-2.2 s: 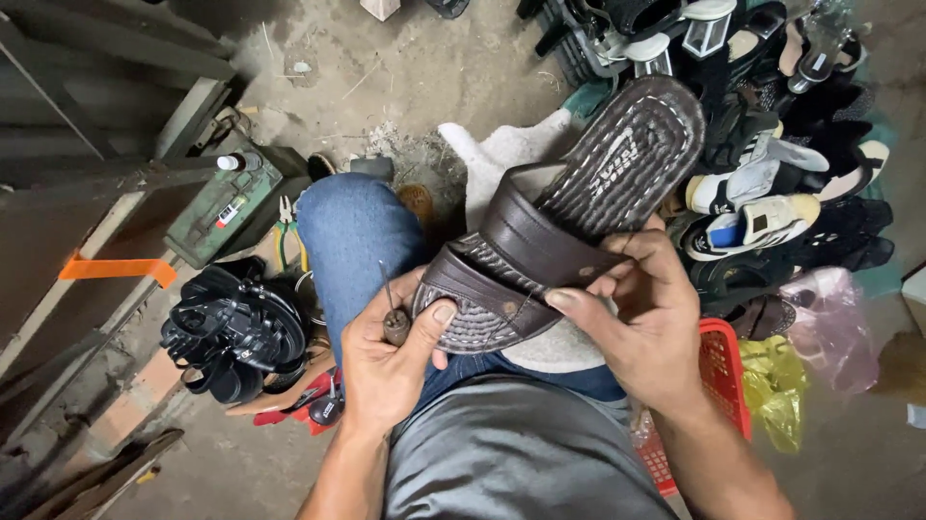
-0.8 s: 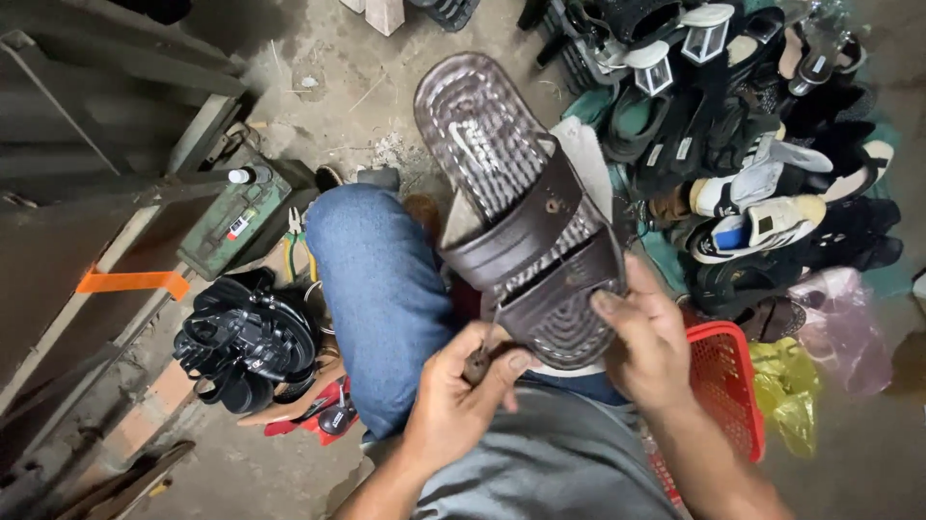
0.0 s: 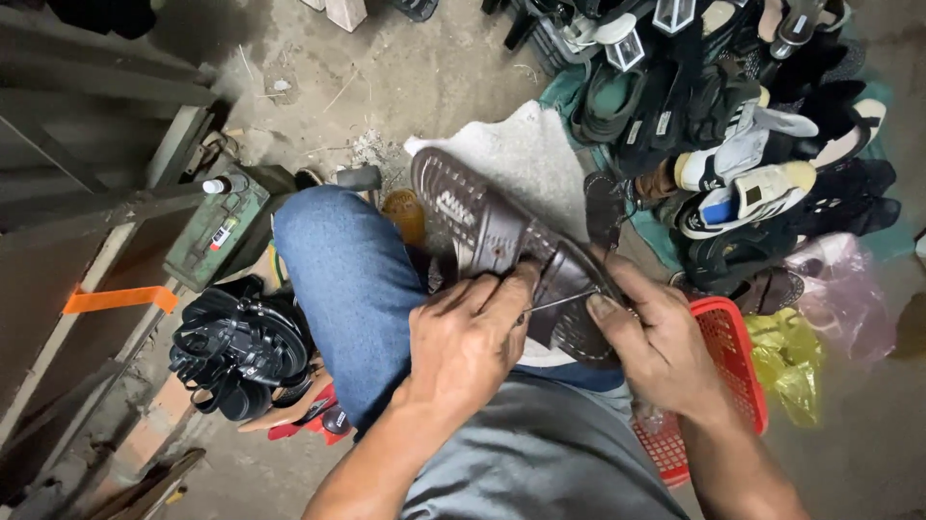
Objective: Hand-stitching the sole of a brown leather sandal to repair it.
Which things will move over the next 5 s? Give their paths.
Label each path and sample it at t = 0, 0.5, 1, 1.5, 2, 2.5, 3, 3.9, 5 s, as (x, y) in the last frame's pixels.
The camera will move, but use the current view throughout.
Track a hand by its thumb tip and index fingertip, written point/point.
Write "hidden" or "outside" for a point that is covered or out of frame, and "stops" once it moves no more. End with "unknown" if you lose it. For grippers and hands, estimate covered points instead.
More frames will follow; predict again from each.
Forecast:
brown leather sandal: (518, 253) (502, 274) (502, 274) (504, 257) (501, 253) (501, 254) (482, 273) (473, 276) (421, 320)
wooden-handled stitching awl: (532, 309) (404, 316) (415, 326) (466, 302) (477, 291) (476, 290) (447, 307) (420, 323) (358, 349)
left hand: (520, 283)/(536, 276) (445, 306)/(447, 297) (415, 362)/(411, 321) (460, 336)/(470, 301) (470, 328)/(481, 286) (470, 332)/(480, 284) (434, 339)/(456, 292) (453, 317)/(461, 292) (370, 355)/(381, 344)
right hand: (594, 307)/(573, 271) (583, 270)/(568, 254) (577, 281)/(566, 255) (591, 243)/(571, 231) (586, 238)/(567, 228) (587, 239)/(569, 231) (531, 327)/(531, 297) (516, 353)/(518, 293) (490, 322)/(472, 294)

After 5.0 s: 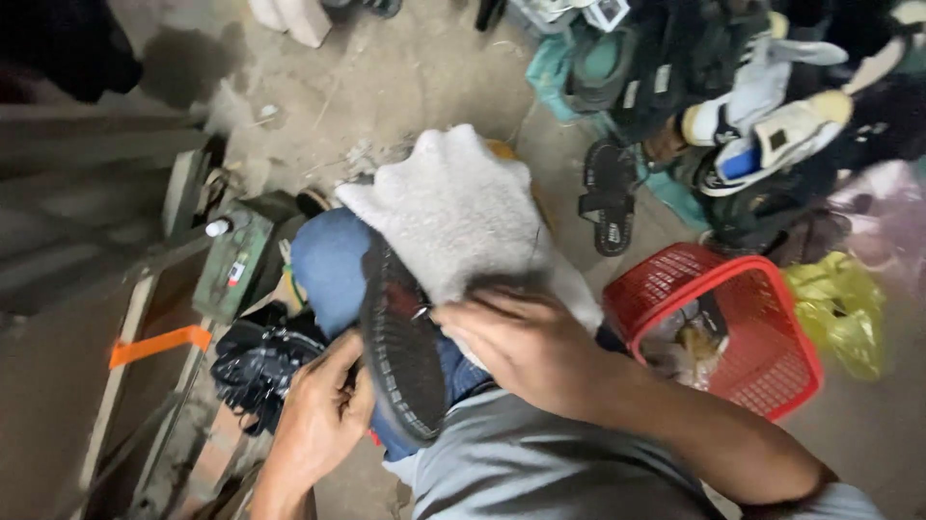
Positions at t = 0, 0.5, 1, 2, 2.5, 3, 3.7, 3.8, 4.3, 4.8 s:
brown leather sandal: (401, 339) (403, 345) (398, 319) (418, 314) (445, 284) (452, 280) (448, 286) (448, 289) (461, 283) (432, 303)
wooden-handled stitching awl: (352, 373) (357, 369) (326, 400) (360, 365) (399, 306) (445, 340) (462, 349) (449, 382) (422, 324) (378, 371)
left hand: (364, 376)/(373, 365) (388, 366)/(399, 335) (355, 397)/(337, 412) (385, 355)/(388, 377) (403, 302)/(406, 291) (460, 352)/(464, 356) (446, 336)/(439, 355) (446, 357)/(436, 376) (415, 308)/(415, 308) (420, 365)/(422, 367)
right hand: (462, 336)/(438, 313) (466, 343)/(439, 305) (456, 324)/(438, 293) (494, 330)/(467, 282) (527, 294)/(516, 294) (528, 289)/(549, 309) (510, 309)/(518, 305) (512, 317)/(510, 299) (531, 286)/(553, 306) (534, 379)/(544, 317)

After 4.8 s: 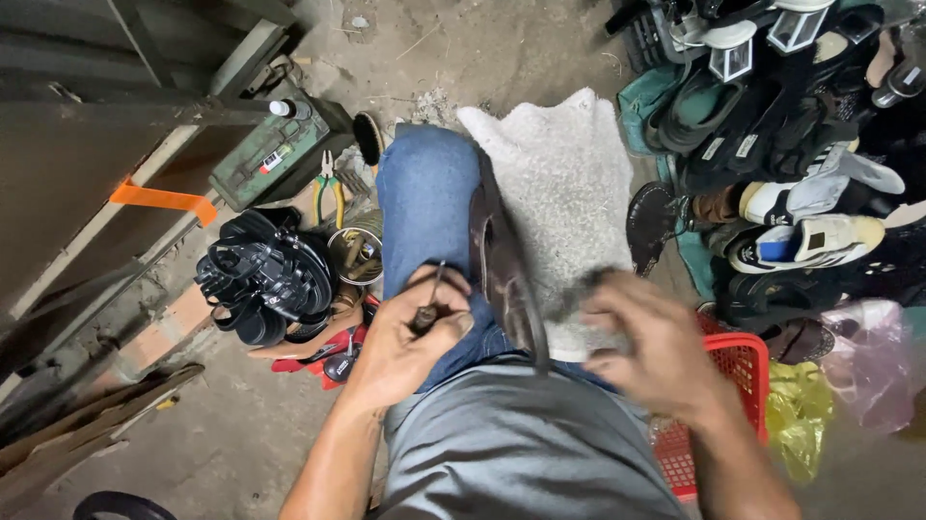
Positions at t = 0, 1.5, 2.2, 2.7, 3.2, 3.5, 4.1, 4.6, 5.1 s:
brown leather sandal: (503, 263) (514, 264) (564, 248) (551, 246) (553, 239) (553, 237) (559, 234) (557, 233) (559, 242)
wooden-handled stitching awl: (427, 311) (503, 324) (471, 309) (523, 295) (538, 277) (539, 275) (543, 271) (543, 270) (524, 286)
left hand: (470, 318)/(473, 321) (530, 327)/(534, 329) (486, 311)/(491, 308) (506, 334)/(518, 293) (517, 323)/(544, 278) (517, 323)/(544, 275) (522, 316)/(547, 270) (525, 317)/(546, 269) (496, 331)/(533, 285)
right hand: (578, 367)/(588, 316) (574, 374)/(628, 368) (659, 283)/(684, 232) (577, 326)/(660, 226) (590, 305)/(665, 225) (589, 302)/(662, 223) (591, 300)/(664, 218) (591, 298)/(660, 220) (593, 317)/(603, 322)

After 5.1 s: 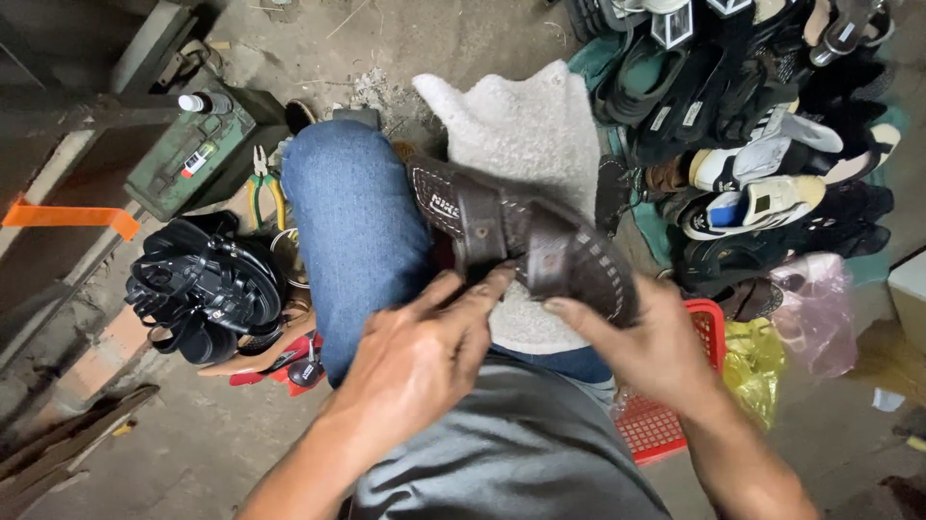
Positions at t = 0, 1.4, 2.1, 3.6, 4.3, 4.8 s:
brown leather sandal: (521, 238) (505, 246) (466, 263) (490, 273) (457, 305) (457, 305)
wooden-handled stitching awl: (489, 286) (462, 307) (414, 285) (365, 292) (364, 323) (353, 328)
left hand: (463, 337)/(498, 284) (481, 284)/(501, 298) (432, 288)/(431, 276) (428, 301)/(380, 292) (389, 318)/(372, 345) (378, 316)/(371, 344)
right hand: (563, 311)/(573, 315) (537, 298)/(552, 269) (526, 254)/(535, 204) (529, 303)/(519, 268) (622, 435)/(592, 447) (408, 283)/(415, 266)

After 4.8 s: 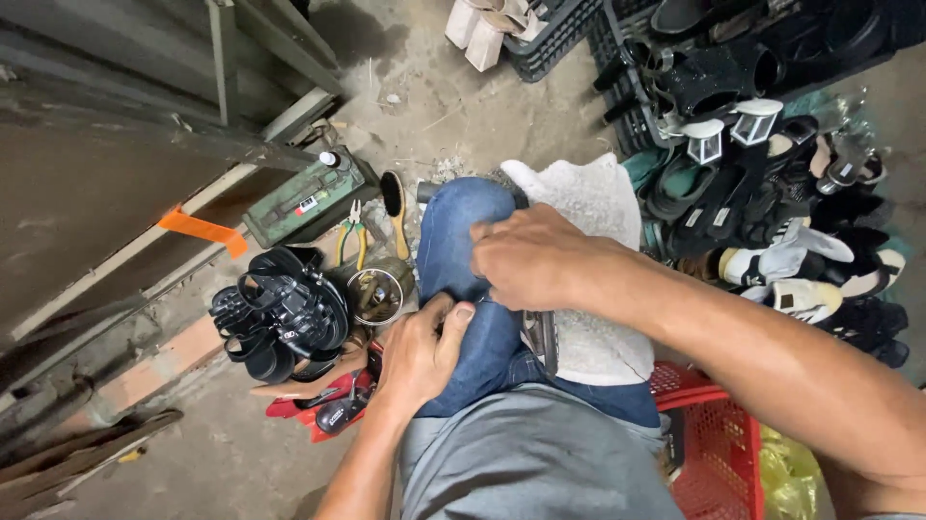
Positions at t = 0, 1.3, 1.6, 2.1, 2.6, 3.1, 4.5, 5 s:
brown leather sandal: (538, 329) (530, 286) (540, 289) (550, 282) (550, 285) (523, 300) (523, 300) (568, 301)
wooden-handled stitching awl: (441, 321) (461, 335) (471, 302) (519, 310) (497, 317) (457, 329) (448, 336) (468, 334)
left hand: (467, 310)/(450, 341) (489, 327)/(472, 349) (497, 295)/(484, 295) (506, 320)/(522, 292) (515, 314)/(519, 312) (480, 326)/(483, 330) (477, 337)/(479, 338) (487, 341)/(486, 307)
right hand: (496, 286)/(500, 277) (543, 342)/(567, 334) (554, 341)/(596, 362) (577, 329)/(607, 350) (576, 333)/(609, 352) (711, 293)/(717, 303) (564, 345)/(568, 348) (623, 354)/(626, 338)

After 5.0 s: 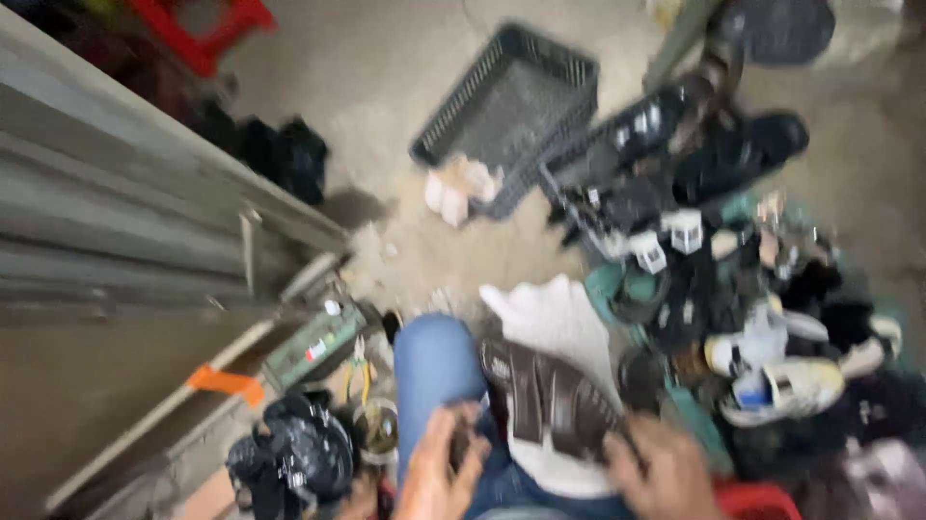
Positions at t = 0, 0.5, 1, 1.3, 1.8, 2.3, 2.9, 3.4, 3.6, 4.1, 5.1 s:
brown leather sandal: (550, 400) (558, 374) (557, 369) (558, 368) (554, 366) (555, 363) (557, 363) (548, 373) (541, 378) (546, 379) (507, 402)
wooden-handled stitching awl: (459, 442) (493, 414) (530, 409) (531, 409) (559, 393) (560, 390) (559, 391) (494, 433) (478, 442) (518, 411) (474, 417)
left hand: (478, 448)/(473, 414) (487, 446)/(493, 413) (516, 444)/(522, 416) (519, 442)/(525, 414) (550, 424)/(563, 388) (551, 425)/(563, 387) (552, 425)/(563, 382) (515, 429)/(527, 405) (507, 432)/(515, 411) (525, 426)/(534, 399) (496, 422)/(492, 415)
right hand: (614, 450)/(615, 433) (621, 454)/(644, 360) (600, 440)/(644, 359) (602, 436)/(646, 356) (611, 423)/(639, 346) (608, 422)/(634, 348) (607, 424)/(647, 345) (578, 434)/(587, 401) (561, 433)/(580, 394) (574, 433)/(586, 392) (595, 463)/(581, 452)

